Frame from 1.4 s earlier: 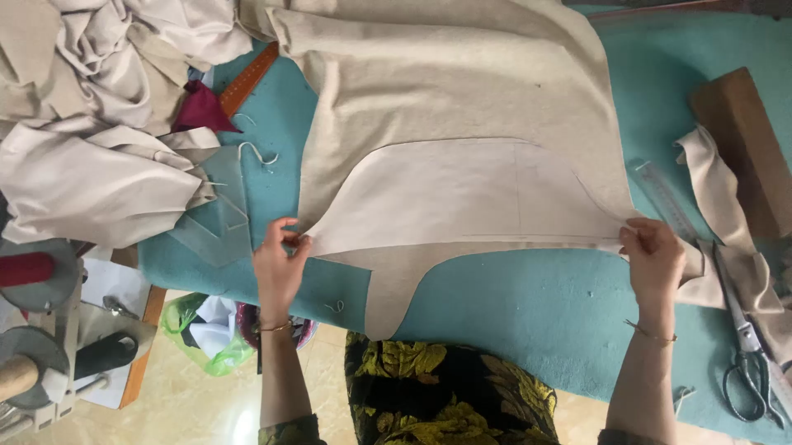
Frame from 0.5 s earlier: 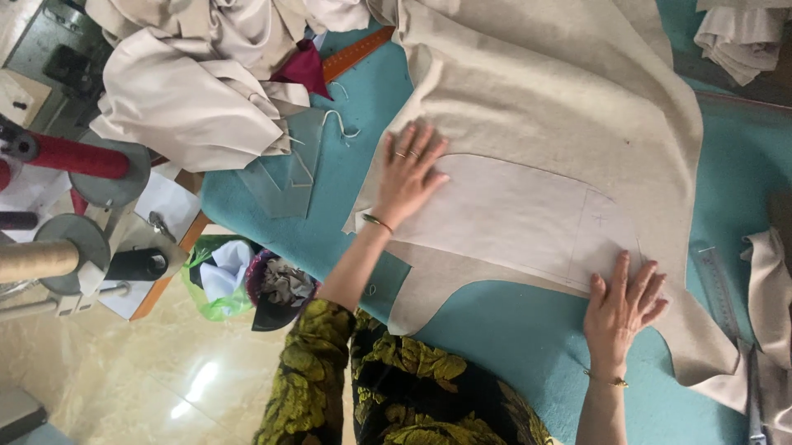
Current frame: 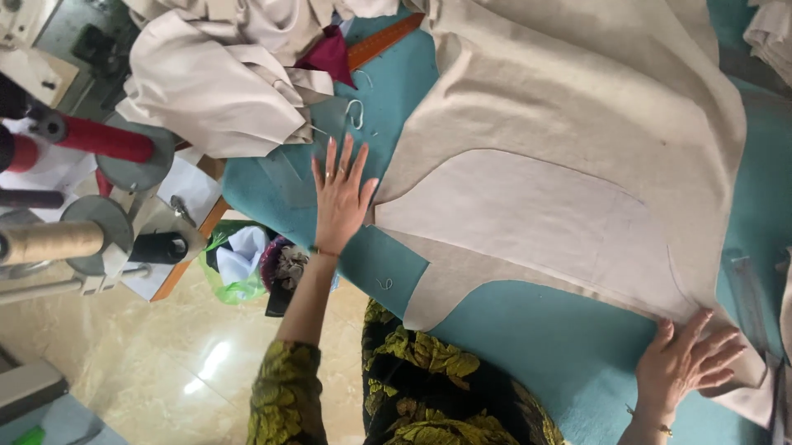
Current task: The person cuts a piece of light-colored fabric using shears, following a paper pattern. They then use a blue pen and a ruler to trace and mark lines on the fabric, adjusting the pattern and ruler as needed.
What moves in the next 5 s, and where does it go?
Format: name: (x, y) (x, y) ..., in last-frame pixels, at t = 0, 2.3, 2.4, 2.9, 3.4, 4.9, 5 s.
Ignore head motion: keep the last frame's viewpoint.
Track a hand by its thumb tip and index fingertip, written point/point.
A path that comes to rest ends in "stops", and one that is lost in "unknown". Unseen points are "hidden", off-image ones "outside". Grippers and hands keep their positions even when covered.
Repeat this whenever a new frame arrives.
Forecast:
large black tailor's shears: (780, 414) (780, 414) (780, 414) outside outside outside outside
left hand: (376, 177)/(367, 145) (585, 347)/(589, 310) (583, 346)/(586, 310) (587, 341)/(579, 303) (632, 334)/(637, 297) (689, 360)/(701, 316) (689, 359)/(699, 316)

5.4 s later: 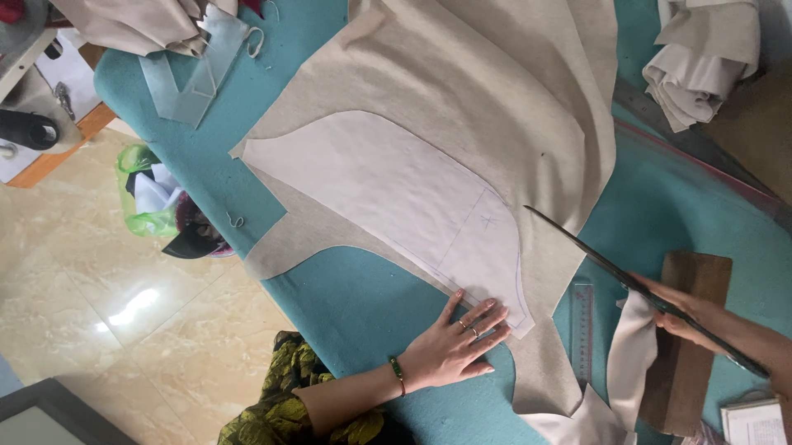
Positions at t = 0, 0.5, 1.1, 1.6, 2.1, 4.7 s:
large black tailor's shears: (646, 293) (632, 280) (587, 251) (553, 226) (512, 198) (358, 98)
left hand: (493, 369)/(509, 328) (493, 371)/(508, 329) (489, 371)/(504, 331) (486, 373)/(502, 331) (484, 373)/(500, 331) (225, 149)/(220, 127)

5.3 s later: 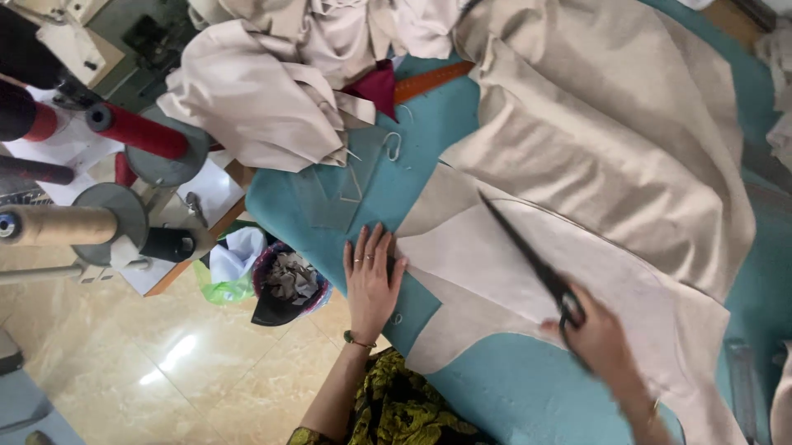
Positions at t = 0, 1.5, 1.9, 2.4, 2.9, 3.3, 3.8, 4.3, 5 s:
large beige fabric: (606, 142) (686, 156) (649, 168) stops
large black tailor's shears: (547, 278) (592, 442) stops
blue pen: hidden outside outside (746, 347) (763, 320) (731, 317) (734, 304) (686, 281) (706, 305)
left hand: (407, 259)/(391, 235) (696, 127)/(691, 131) (665, 324)/(681, 287) (638, 313)/(644, 273) (671, 356)/(678, 313) (706, 430)/(725, 385) (662, 330)/(654, 285) (641, 310)/(643, 274) (652, 310)/(647, 273)
right hand: (548, 326)/(562, 276) outside outside (750, 352)/(747, 339) (757, 322)/(751, 313) (714, 320)/(732, 323) (744, 304)/(727, 297) (690, 283)/(679, 274) (702, 307)/(693, 297)

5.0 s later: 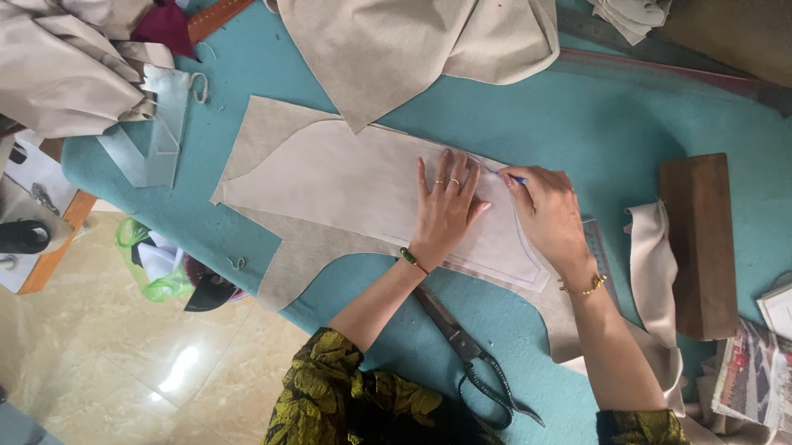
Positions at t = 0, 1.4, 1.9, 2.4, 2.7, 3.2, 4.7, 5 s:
blue pen: (512, 178) (535, 205) (551, 236) (550, 256) (557, 261) (571, 284) (576, 300) (571, 302)
left hand: (492, 201)/(479, 164) (518, 242)/(516, 207) (522, 252)/(518, 217) (526, 271)/(526, 239) (535, 295)/(538, 261) (538, 305)/(545, 270) (543, 310)/(549, 279) (538, 303)/(547, 281)
right hand: (508, 180)/(500, 173) (532, 208)/(524, 198) (550, 239)/(541, 229) (551, 261)/(543, 253) (558, 265)/(551, 258) (571, 288)/(563, 278) (578, 306)/(571, 297) (570, 310)/(565, 300)

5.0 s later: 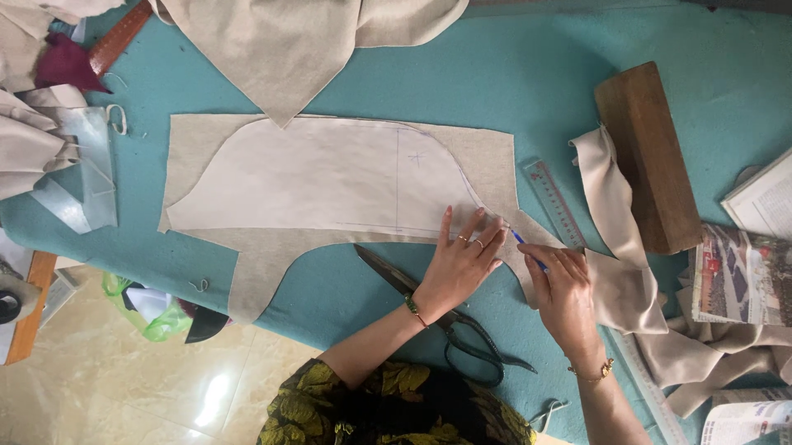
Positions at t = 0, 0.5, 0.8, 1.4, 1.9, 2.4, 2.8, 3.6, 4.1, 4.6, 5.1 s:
blue pen: (527, 248) (532, 275) (525, 262) (490, 291) (238, 226) (135, 198) (146, 198) (148, 187) (144, 188) (144, 194) (147, 201)
left hand: (502, 257)/(505, 233) (491, 256)/(497, 237) (487, 261)/(494, 239) (372, 227)/(349, 198) (220, 240)/(193, 209) (210, 239)/(192, 211) (208, 237)/(189, 208) (205, 237)/(186, 209) (214, 233)/(192, 199) (203, 244)/(173, 210) (203, 242)/(177, 211)
right hand: (527, 256)/(521, 248) (537, 282)/(525, 271) (529, 273)/(519, 261) (497, 295)/(486, 286) (246, 226)/(242, 222) (134, 197)/(133, 195) (144, 198)/(146, 193) (148, 185)/(146, 184) (144, 185)/(143, 185) (147, 191)/(143, 190) (151, 201)/(144, 195)

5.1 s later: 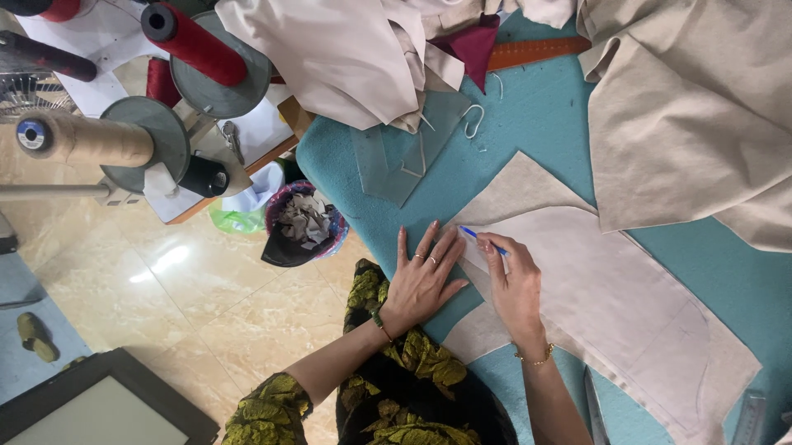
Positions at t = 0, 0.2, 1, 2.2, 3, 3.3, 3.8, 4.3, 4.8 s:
large beige fabric: (691, 126) (691, 126) (691, 126) (691, 126) (691, 126) (691, 126) (691, 126) (722, 113) (762, 116)
blue pen: (483, 240) (499, 242) (506, 242) (546, 233) (571, 228) (587, 225) (658, 234) (713, 181) (632, 215)
left hand: (469, 282)/(464, 240) (469, 282)/(464, 239) (483, 288)/(481, 247) (511, 284)/(512, 243) (538, 276)/(540, 233) (550, 272)/(553, 232) (560, 270)/(567, 229) (571, 274)/(582, 231) (579, 282)/(596, 241)
right hand: (488, 244)/(483, 233) (502, 245)/(497, 235) (512, 245)/(506, 235) (554, 236)/(545, 229) (580, 231)/(572, 222) (597, 229)/(587, 221) (662, 229)/(655, 214) (722, 170)/(717, 165) (646, 215)/(628, 210)

